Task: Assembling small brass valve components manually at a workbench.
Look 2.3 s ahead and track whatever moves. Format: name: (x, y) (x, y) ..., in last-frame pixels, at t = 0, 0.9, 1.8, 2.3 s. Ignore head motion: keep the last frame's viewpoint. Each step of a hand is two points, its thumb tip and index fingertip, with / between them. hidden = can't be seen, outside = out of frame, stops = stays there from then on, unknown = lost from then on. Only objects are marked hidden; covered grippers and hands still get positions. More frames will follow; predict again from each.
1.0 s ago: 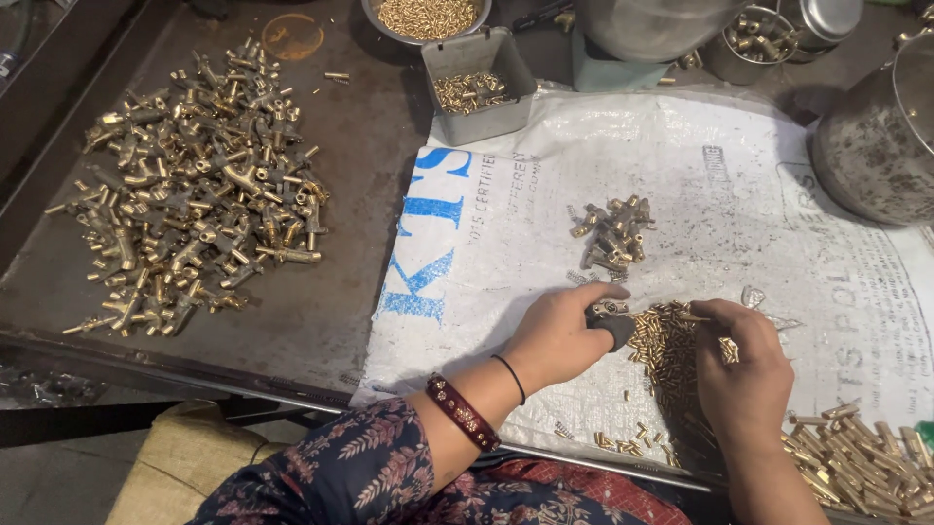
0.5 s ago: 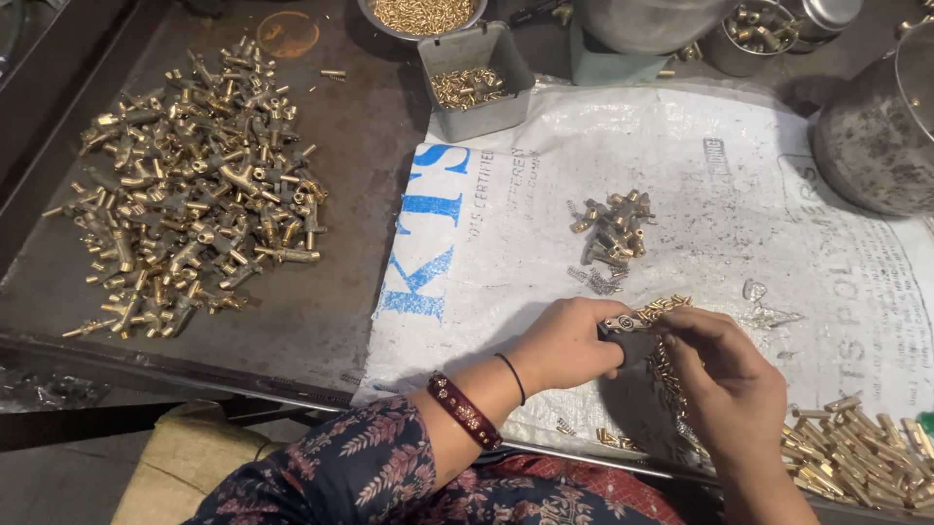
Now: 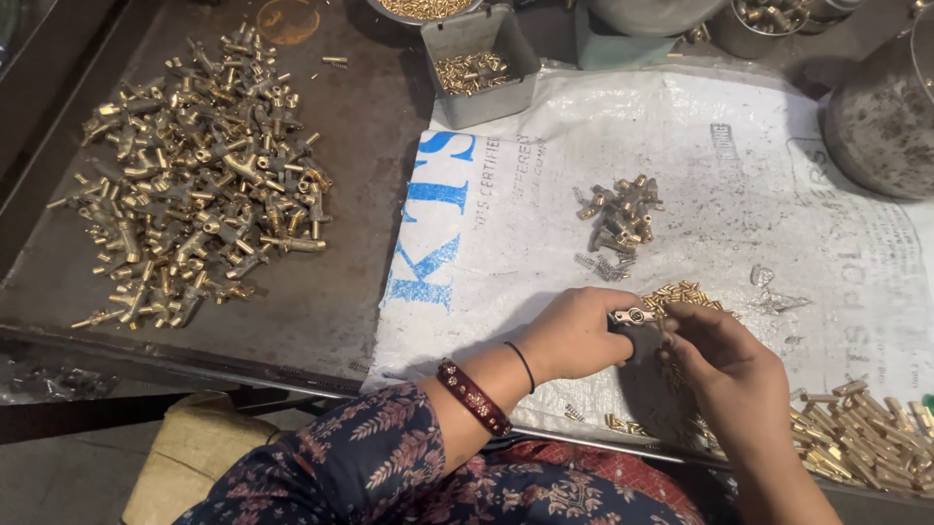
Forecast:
brass valve body: (630, 316) (651, 336) (626, 354) hidden
left hand: (631, 344)/(644, 312) (631, 366)/(656, 340) (638, 336)/(646, 349) (631, 327)/(644, 332)
right hand: (675, 339)/(675, 312) (690, 349)/(684, 323) (670, 352)/(673, 305) (642, 393)/(642, 371)

